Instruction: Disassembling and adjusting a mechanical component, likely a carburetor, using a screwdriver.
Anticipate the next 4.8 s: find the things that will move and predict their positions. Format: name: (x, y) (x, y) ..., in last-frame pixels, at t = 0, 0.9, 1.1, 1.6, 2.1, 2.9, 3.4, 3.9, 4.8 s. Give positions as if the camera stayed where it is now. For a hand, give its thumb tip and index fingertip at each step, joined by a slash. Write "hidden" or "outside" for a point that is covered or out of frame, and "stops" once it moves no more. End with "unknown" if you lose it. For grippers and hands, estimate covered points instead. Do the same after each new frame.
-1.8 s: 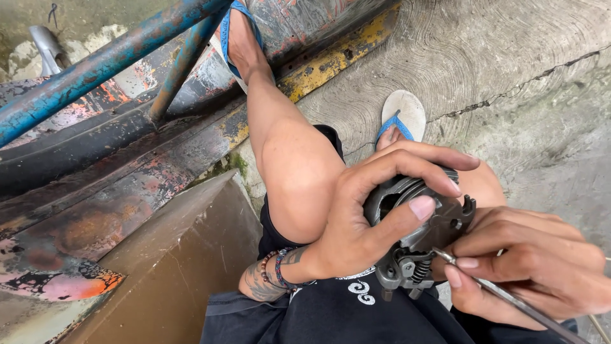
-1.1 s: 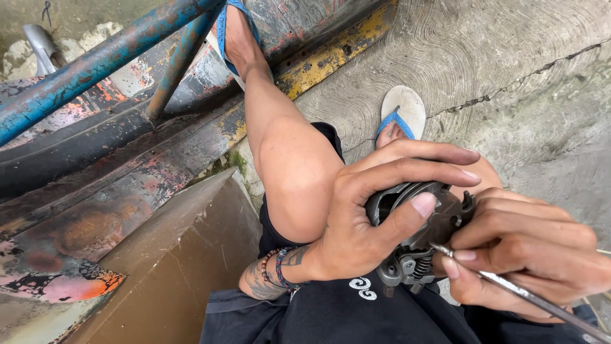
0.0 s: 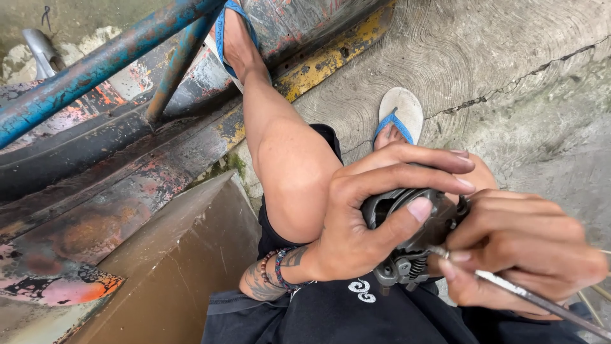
left hand: (423, 210)/(456, 193) (422, 210)/(453, 193) (424, 204)/(456, 191) (427, 204)/(457, 188) (427, 209)/(457, 194) (427, 212)/(457, 194) (430, 215)/(460, 190) (428, 213)/(460, 184) (429, 205)/(458, 181)
right hand: (443, 269)/(479, 279) (437, 268)/(471, 274) (439, 254)/(480, 269) (440, 249)/(485, 268) (441, 253)/(482, 268) (440, 261)/(480, 275) (443, 265)/(474, 277) (456, 248)/(487, 238) (441, 246)/(475, 252)

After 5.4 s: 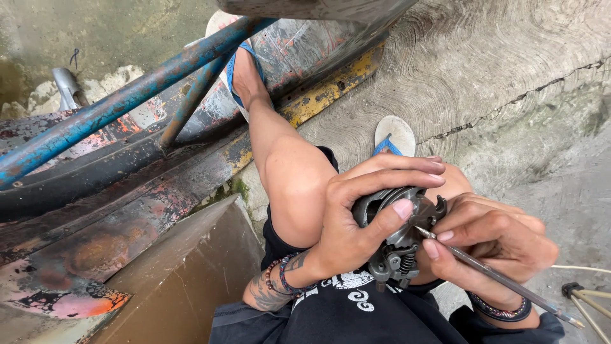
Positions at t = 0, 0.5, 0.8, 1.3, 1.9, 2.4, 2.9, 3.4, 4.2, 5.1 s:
thin metal screwdriver: (499, 276) (503, 283) (501, 284) (499, 291) (502, 296) (500, 282) (497, 295) (505, 273) (508, 281) (462, 283)
left hand: (408, 208)/(433, 183) (409, 205)/(433, 183) (408, 208)/(433, 183) (408, 208)/(432, 183) (409, 213)/(434, 182) (406, 208)/(429, 176) (407, 209)/(430, 180) (407, 212)/(429, 182) (394, 214)/(418, 199) (375, 253)/(379, 240)
right hand: (426, 243)/(451, 247) (424, 253)/(463, 264) (426, 258)/(456, 267) (422, 262)/(454, 273) (424, 265)/(457, 276) (424, 253)/(462, 268) (420, 264)/(451, 275) (447, 243)/(477, 237) (453, 250)/(484, 244) (427, 265)/(457, 262)

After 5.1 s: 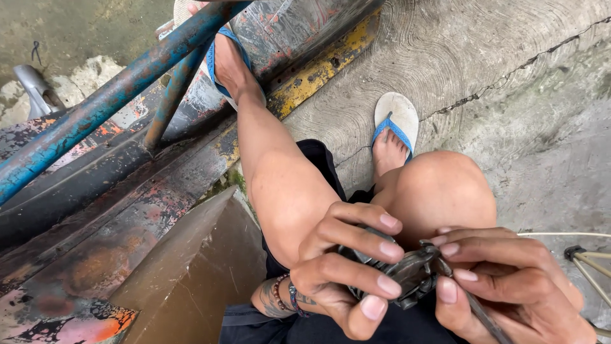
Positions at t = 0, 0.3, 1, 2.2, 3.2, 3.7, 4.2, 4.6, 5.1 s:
gray metal mechanism with disc and spring: (403, 273) (397, 269) (403, 280) (401, 261) (400, 259) (397, 250) stops
thin metal screwdriver: (479, 311) (483, 304) (495, 297) (539, 307) (579, 316) (523, 322) (517, 318) (512, 314) (507, 314)
left hand: (383, 295)/(387, 281) (385, 293)/(379, 280) (388, 301)/(384, 284) (401, 256)/(429, 222) (408, 275)/(410, 188) (402, 246)/(429, 194) (404, 250)/(431, 197) (405, 247)/(431, 193) (403, 246)/(429, 189)
right hand: (438, 288)/(473, 287) (438, 282)/(472, 282) (448, 260)/(476, 270) (507, 281)/(548, 263) (526, 273)/(549, 259) (456, 289)/(490, 293) (441, 280)/(480, 288) (437, 280)/(476, 286) (431, 277)/(469, 282)

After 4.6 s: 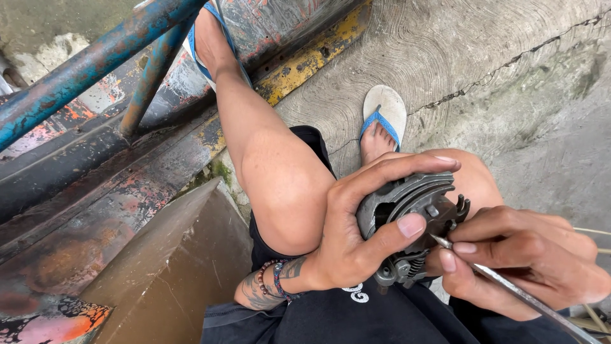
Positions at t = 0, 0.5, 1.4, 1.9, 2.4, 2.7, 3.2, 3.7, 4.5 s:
gray metal mechanism with disc and spring: (409, 224) (410, 224) (409, 241) (395, 239) (408, 232) stops
thin metal screwdriver: (516, 291) (511, 291) (524, 294) (526, 303) (523, 303) (528, 305) (506, 295) (511, 299) (510, 300)
left hand: (414, 223)/(440, 167) (412, 222)/(439, 163) (411, 233)/(445, 176) (381, 219)/(420, 156) (411, 228)/(439, 169) (416, 228)/(439, 171) (417, 227)/(439, 167) (418, 224)/(440, 169) (422, 231)/(444, 168)
right hand: (439, 261)/(479, 265) (433, 258)/(472, 261) (458, 256)/(482, 258) (448, 255)/(475, 251) (443, 254)/(469, 257) (445, 267)/(479, 269) (436, 254)/(472, 263) (432, 255)/(475, 271) (435, 258)/(480, 272)

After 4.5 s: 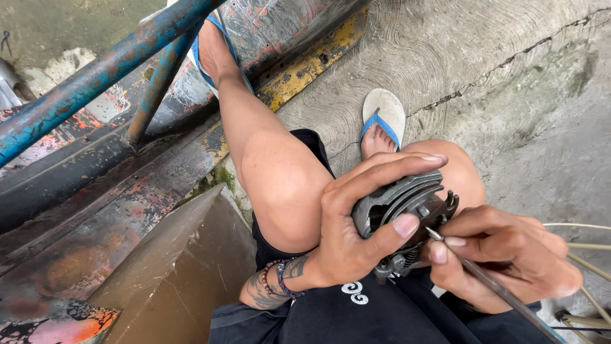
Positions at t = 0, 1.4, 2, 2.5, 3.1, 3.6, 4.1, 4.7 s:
gray metal mechanism with disc and spring: (403, 222) (401, 222) (401, 225) (392, 235) (372, 235) (333, 235) (302, 240) (322, 231)
thin metal screwdriver: (499, 289) (492, 297) (524, 288) (560, 285) (586, 65) outside (513, 106) (481, 174)
small black brush: hidden hidden hidden hidden hidden outside (384, 173) (397, 201)
left hand: (412, 224)/(431, 165) (411, 223)/(431, 166) (411, 228)/(430, 168) (371, 205)/(411, 157) (329, 202)/(386, 139) (302, 225)/(326, 153) (265, 239)/(295, 178) (303, 233)/(322, 184)
right hand: (428, 252)/(471, 264) (424, 260)/(466, 277) (458, 268)/(496, 269) (528, 260)/(546, 254) outside/(567, 7) outside (412, 144)/(426, 137) (414, 203)/(440, 182)

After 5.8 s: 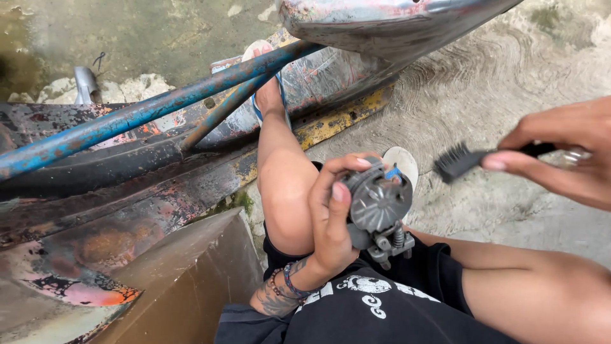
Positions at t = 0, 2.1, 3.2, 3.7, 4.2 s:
gray metal mechanism with disc and spring: (380, 210) (390, 214) (433, 221) stops
thin metal screwdriver: (575, 155) outside (516, 292) (507, 295) (491, 293)
small black brush: (487, 157) outside hidden hidden hidden
left hand: (345, 186)/(367, 168) (361, 170)/(388, 164) (416, 177)/(444, 172) (420, 184)/(451, 183) (424, 191)/(451, 185)
right hand: (492, 173)/(503, 172) outside (456, 259)/(480, 252) (453, 271)/(482, 266) (440, 264)/(474, 276)

